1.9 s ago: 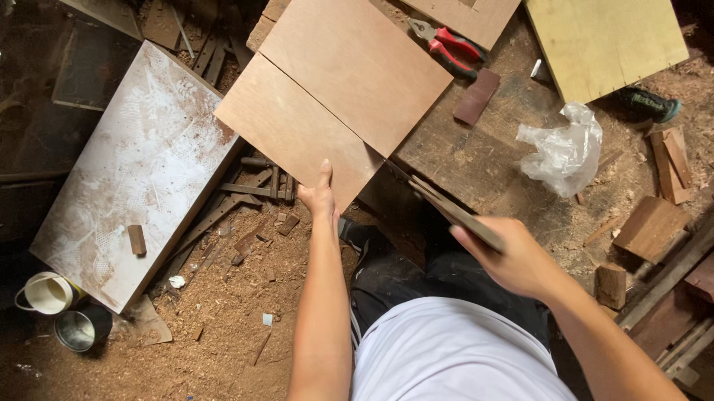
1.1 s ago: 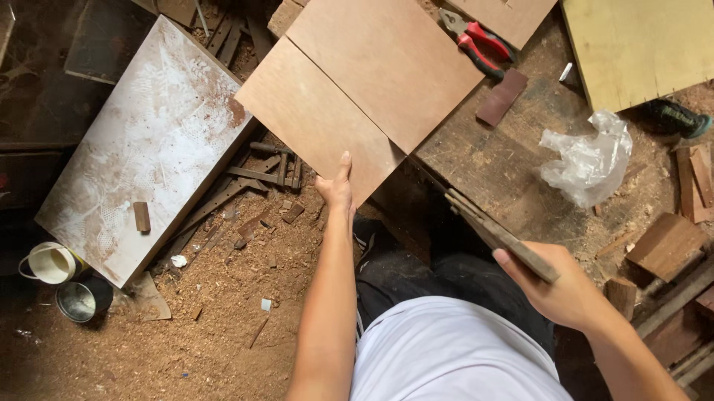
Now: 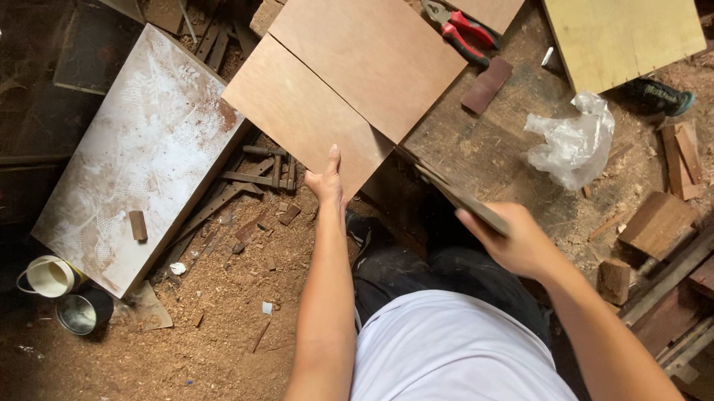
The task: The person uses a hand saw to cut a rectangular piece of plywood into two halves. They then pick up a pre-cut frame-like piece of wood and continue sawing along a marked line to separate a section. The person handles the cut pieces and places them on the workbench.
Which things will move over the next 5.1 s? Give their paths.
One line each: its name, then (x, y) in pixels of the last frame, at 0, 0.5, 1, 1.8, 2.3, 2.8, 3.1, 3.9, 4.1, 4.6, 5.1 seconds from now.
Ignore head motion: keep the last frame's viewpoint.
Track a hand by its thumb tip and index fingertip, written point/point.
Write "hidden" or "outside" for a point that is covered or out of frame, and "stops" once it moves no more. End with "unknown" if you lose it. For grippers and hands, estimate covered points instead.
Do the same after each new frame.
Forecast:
hand saw with wooden handle: (441, 185) (425, 171) (434, 160) (443, 181) (421, 165) (462, 195) (439, 175) (421, 157) (451, 181) (408, 157) (409, 159)
narrow plywood piece: (308, 118) (311, 121) (306, 116) (305, 122) (310, 125) (317, 132) (300, 119) (299, 121) (298, 120) (298, 121) (307, 119)
left hand: (337, 147)/(320, 154) (338, 150)/(324, 150) (337, 147)/(323, 157) (336, 152)/(321, 155) (343, 155)/(330, 156) (349, 158)/(329, 169) (330, 146)/(311, 161) (335, 149)/(312, 164) (333, 151)/(315, 162) (333, 150)/(316, 159) (343, 151)/(321, 169)
right hand: (463, 219)/(476, 230) (436, 193)/(452, 204) (450, 185)/(469, 200) (469, 216)/(479, 225) (432, 187)/(455, 202) (481, 220)/(503, 242) (450, 203)/(468, 215) (433, 175)/(451, 194) (477, 210)/(470, 207) (414, 172)/(425, 183) (409, 175)/(428, 188)

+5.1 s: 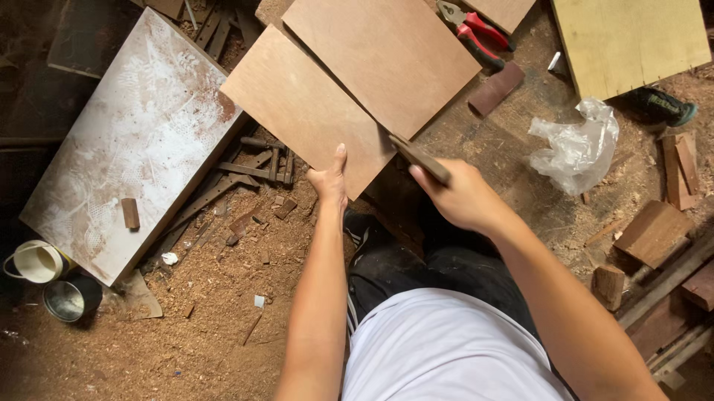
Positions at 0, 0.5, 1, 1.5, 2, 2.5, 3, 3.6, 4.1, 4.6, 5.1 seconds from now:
hand saw with wooden handle: (413, 155) (462, 195) (437, 168) (424, 174) (416, 181) (417, 176) (470, 182) (516, 30) (523, 15) (520, 26) (520, 26)
narrow plywood piece: (308, 111) (311, 116) (304, 116) (308, 117) (308, 112) (280, 131) (303, 105) (392, 63) (378, 50) (378, 54) (381, 59)
wide plywood piece: (382, 53) (382, 53) (382, 53) (382, 53) (382, 53) (382, 53) (382, 53) (382, 53) (382, 53) outside outside
left hand: (344, 146)/(321, 163) (343, 148)/(323, 162) (335, 150)/(317, 154) (339, 156)/(323, 156) (339, 151)/(318, 159) (296, 164)/(297, 161) (306, 141)/(310, 138) (394, 96)/(386, 100) (386, 104)/(368, 112) (328, 21)/outside (329, 12)/outside
right hand: (412, 172)/(430, 186) (473, 219)/(485, 236) (452, 194)/(446, 189) (427, 192)/(429, 198) (410, 192)/(426, 210) (432, 203)/(443, 216) (524, 231)/(519, 234) (523, 126)/(529, 120) (501, 115)/(515, 79) (435, 130)/(442, 135) (428, 123)/(437, 127)

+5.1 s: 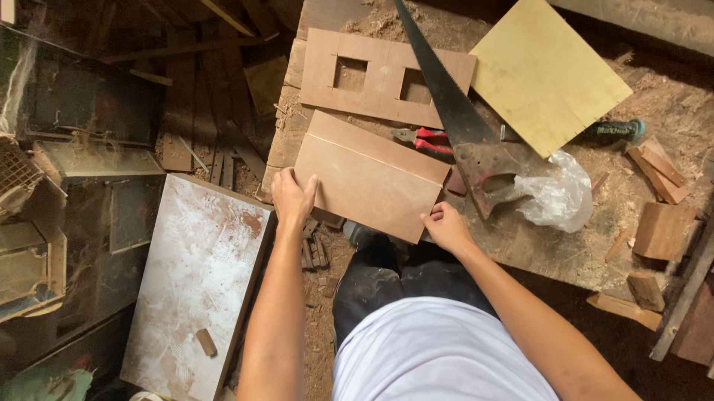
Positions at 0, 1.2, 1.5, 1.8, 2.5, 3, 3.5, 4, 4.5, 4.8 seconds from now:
narrow plywood piece: (366, 186) (379, 187) (384, 188) (371, 196) (376, 204) (408, 212) (434, 206) stops
wide plywood piece: (379, 150) (392, 186) (400, 187) (389, 192) (395, 196) (426, 213) (464, 212) (472, 209) (475, 203) (472, 201)
left hand: (316, 176)/(292, 167) (296, 176)/(306, 162) (303, 182)/(308, 159) (288, 184)/(297, 163) (295, 188)/(303, 169) (318, 200)/(330, 179) (344, 185)/(348, 166) (344, 182)/(347, 165) (346, 178)/(358, 170) (350, 182)/(359, 169)
right hand: (422, 215)/(431, 213) (461, 194)/(466, 177) (458, 196)/(468, 181) (449, 214)/(455, 195) (457, 229)/(455, 211) (483, 223)/(486, 209) (519, 223)/(526, 206) (519, 220)/(527, 205) (515, 219)/(533, 205) (513, 217)/(529, 203)

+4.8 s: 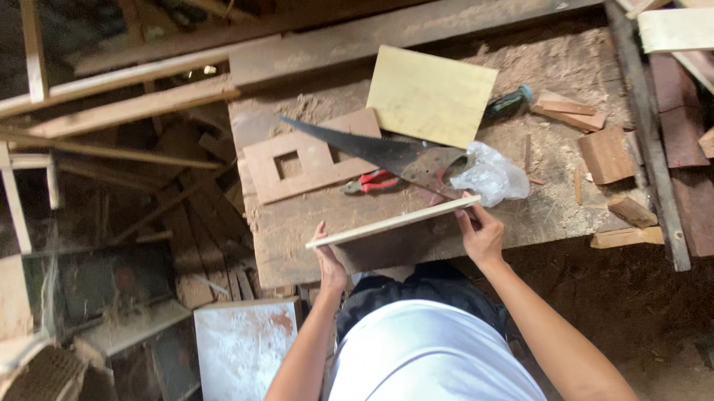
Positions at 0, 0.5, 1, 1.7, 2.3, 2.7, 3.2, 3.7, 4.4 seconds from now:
wide plywood piece: (393, 221) (392, 220) (392, 221) (391, 218) (391, 218) (394, 213) (396, 213) (394, 216) (382, 189)
left hand: (322, 248)/(328, 233) (347, 240)/(328, 233) (346, 243)/(328, 233) (344, 241)/(328, 234) (344, 240)/(328, 234) (343, 240)/(327, 234) stops

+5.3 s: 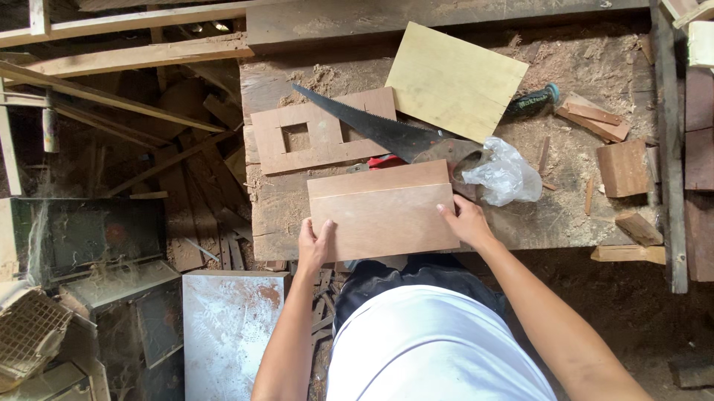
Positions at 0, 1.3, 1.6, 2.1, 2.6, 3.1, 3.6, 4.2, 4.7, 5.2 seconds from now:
hand saw with wooden handle: (399, 138) (399, 138) (399, 138) (399, 138) (425, 161) (401, 148) stops
narrow plywood piece: (384, 222) (340, 223) (327, 231) (332, 232) (344, 229) (340, 228) (317, 236) (317, 191) (324, 130) (323, 131)
wide plywood piece: (378, 179) (341, 182) (326, 191) (331, 235) stops
plywood frame with two square holes: (325, 131) (325, 131) (325, 131) (325, 131) (325, 131) (325, 131) (325, 131) (325, 131) (325, 131) (316, 103)
red-handled pliers: (380, 162) (380, 162) (380, 162) (381, 165) (417, 188) stops
left hand: (329, 221)/(323, 220) (278, 218)/(270, 217) (267, 223)/(260, 228) (276, 227)/(258, 227) (288, 208)/(274, 206) (284, 211)/(275, 215) (258, 228)/(254, 233) (249, 177)/(247, 181) (262, 130)/(253, 125) (262, 132)/(252, 129)
right hand: (439, 207)/(445, 204) (399, 208)/(408, 199) (388, 215)/(392, 207) (392, 182)/(401, 172) (411, 192)/(424, 191) (403, 191)/(410, 187) (367, 210)/(377, 201) (389, 167)/(388, 157) (383, 113)/(390, 97) (381, 112)/(393, 111)

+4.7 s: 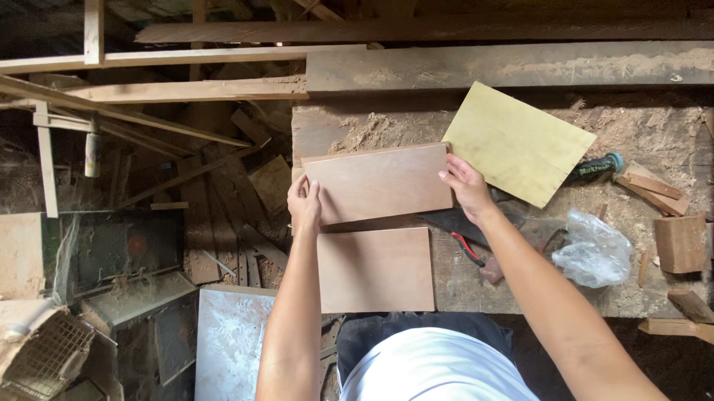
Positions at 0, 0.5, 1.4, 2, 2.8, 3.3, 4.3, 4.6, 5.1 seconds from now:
hand saw with wooden handle: (469, 223) (469, 223) (469, 223) (480, 226) (480, 233) (515, 238) stops
narrow plywood piece: (378, 185) (376, 185) (353, 163) (355, 197) (303, 191) (358, 235) (381, 248) (384, 249) (395, 254)
plywood frame with two square holes: (374, 151) (369, 154) (350, 123) (347, 163) (290, 153) (369, 187) (375, 211) (378, 213) (389, 216)
left hand: (315, 181)/(305, 174) (315, 183)/(303, 177) (287, 162)/(267, 147) (289, 197)/(295, 196) (235, 205)/(246, 210) (285, 226)/(294, 230) (301, 240)/(314, 249) (302, 242)/(316, 243) (315, 246)/(326, 251)
right hand: (442, 175)/(448, 156) (438, 171)/(449, 169) (428, 148)/(438, 140) (416, 229)/(426, 213) (431, 250)/(435, 242) (424, 216)/(429, 199) (454, 225)/(454, 231) (465, 225)/(460, 233) (476, 229)/(468, 241)

